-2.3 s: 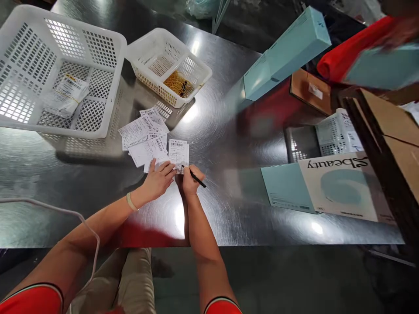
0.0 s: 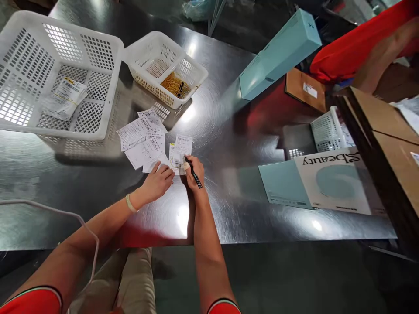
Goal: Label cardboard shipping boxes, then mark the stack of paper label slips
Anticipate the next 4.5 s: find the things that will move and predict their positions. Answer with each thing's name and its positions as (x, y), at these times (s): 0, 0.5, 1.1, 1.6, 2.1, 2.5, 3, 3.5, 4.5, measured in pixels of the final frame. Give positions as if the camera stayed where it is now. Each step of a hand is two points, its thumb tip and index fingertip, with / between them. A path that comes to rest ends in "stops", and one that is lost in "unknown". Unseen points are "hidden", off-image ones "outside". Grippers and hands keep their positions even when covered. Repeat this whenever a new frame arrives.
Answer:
black marker pen: (194, 174) (194, 174) (205, 173) (194, 193) stops
left hand: (170, 180)/(174, 178) (168, 166)/(169, 170) (173, 114)/(177, 116) (163, 187)/(171, 183) stops
right hand: (184, 163)/(183, 159) (183, 163)/(182, 159) (197, 160)/(193, 164) (183, 178)/(183, 189) (180, 180)/(182, 193) (181, 180)/(182, 193) stops

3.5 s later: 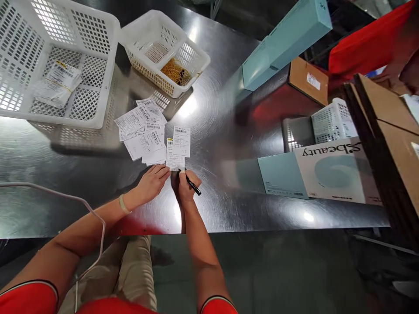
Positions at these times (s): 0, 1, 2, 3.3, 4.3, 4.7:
black marker pen: (191, 183) (192, 184) (180, 181) (195, 194) stops
white paper label slip with yellow mark: (175, 154) (176, 155) (175, 151) (193, 151) stops
white paper label slip: hidden hidden (135, 146) (182, 170) stops
left hand: (163, 177)/(171, 173) (163, 178)/(171, 174) (128, 148)/(134, 142) (171, 186)/(177, 185) stops
right hand: (185, 169)/(185, 184) (184, 170)/(185, 183) (174, 171)/(172, 169) (187, 180)/(186, 193) (189, 180)/(187, 194) (188, 182)/(187, 196)

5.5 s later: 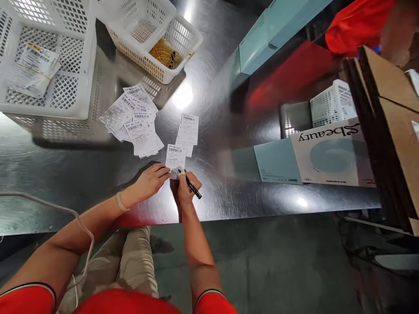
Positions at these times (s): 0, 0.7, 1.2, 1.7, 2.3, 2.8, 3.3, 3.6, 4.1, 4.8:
black marker pen: (191, 186) (189, 189) (188, 168) (179, 174) (177, 174) (178, 174) (178, 175) (179, 173) (180, 174) (179, 178)
white paper label slip: (175, 160) (175, 160) (182, 146) stops
white paper label slip: hidden (144, 142) (144, 142) (162, 147) stops
left hand: (163, 177)/(170, 176) (165, 178)/(170, 177) (145, 157)/(151, 156) (155, 168)/(162, 168) stops
right hand: (184, 171)/(183, 185) (183, 174)/(180, 177) (180, 156)/(181, 156) (169, 159)/(170, 173) (168, 160)/(169, 174) (169, 158)/(170, 173) (169, 160)/(170, 176) (172, 159)/(173, 174) (172, 160)/(173, 175) (172, 164)/(171, 167)

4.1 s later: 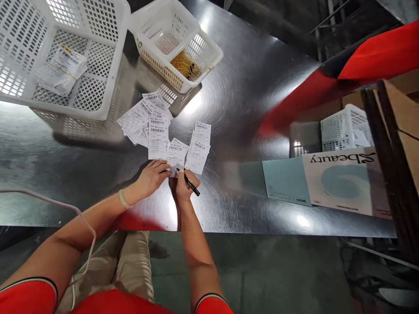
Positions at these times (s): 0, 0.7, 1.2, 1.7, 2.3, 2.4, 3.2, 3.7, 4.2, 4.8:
white paper label slip: (176, 155) (173, 157) (190, 154) (194, 157) stops
white paper label slip: (158, 144) (158, 144) (174, 157) (175, 159) stops
left hand: (165, 174)/(171, 174) (166, 174)/(173, 173) (160, 164)/(166, 163) (166, 172)/(169, 170) (165, 172)/(170, 171) (165, 172)/(170, 171) (165, 172)/(170, 171) (165, 172)/(170, 171) (166, 172)/(169, 170) (157, 162)/(163, 160)
right hand: (183, 168)/(183, 183) (183, 173)/(181, 175) (191, 165)/(190, 165) (182, 167)/(181, 181) (180, 168)/(180, 183) (182, 168)/(181, 183) (182, 170)/(182, 185) (185, 168)/(182, 182) (186, 170)/(185, 185) (179, 176)/(177, 173)

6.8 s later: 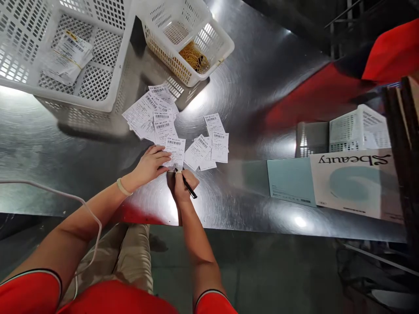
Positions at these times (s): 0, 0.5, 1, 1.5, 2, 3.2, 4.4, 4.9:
white paper label slip: (174, 154) (174, 153) (174, 153) (174, 154) (179, 156) (199, 145) stops
white paper label slip: (164, 133) (164, 133) (164, 133) (164, 133) (164, 133) (173, 148) stops
right hand: (181, 169)/(178, 184) (180, 171)/(179, 186) (182, 170)/(181, 183) (183, 170)/(182, 185) (182, 175)/(179, 174) stops

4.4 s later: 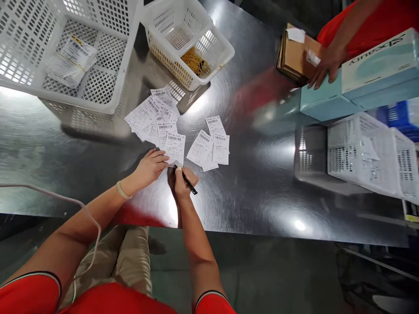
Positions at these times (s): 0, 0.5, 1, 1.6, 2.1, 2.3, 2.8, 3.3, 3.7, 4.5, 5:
black marker pen: (187, 181) (188, 179) (188, 181) (191, 181) (188, 178) (195, 174) (188, 174) (187, 174) (187, 175) stops
white paper label slip: (174, 150) (174, 150) (175, 150) (174, 150) (188, 150) (194, 146) stops
white paper label slip: (166, 134) (166, 134) (166, 134) (166, 134) (169, 140) (172, 147) stops
left hand: (162, 164)/(168, 168) (162, 165)/(168, 168) (163, 164)/(168, 168) (163, 165)/(168, 167) (160, 157)/(168, 155) (162, 161)/(167, 161) stops
right hand: (180, 166)/(177, 180) (183, 165)/(179, 179) (182, 166)/(180, 180) (186, 167)/(182, 180) (183, 166)/(182, 162) (189, 161)/(188, 161) (179, 158)/(178, 172) (178, 159)/(178, 173) (180, 159)/(179, 172) (183, 159)/(181, 174) (184, 159)/(182, 174)

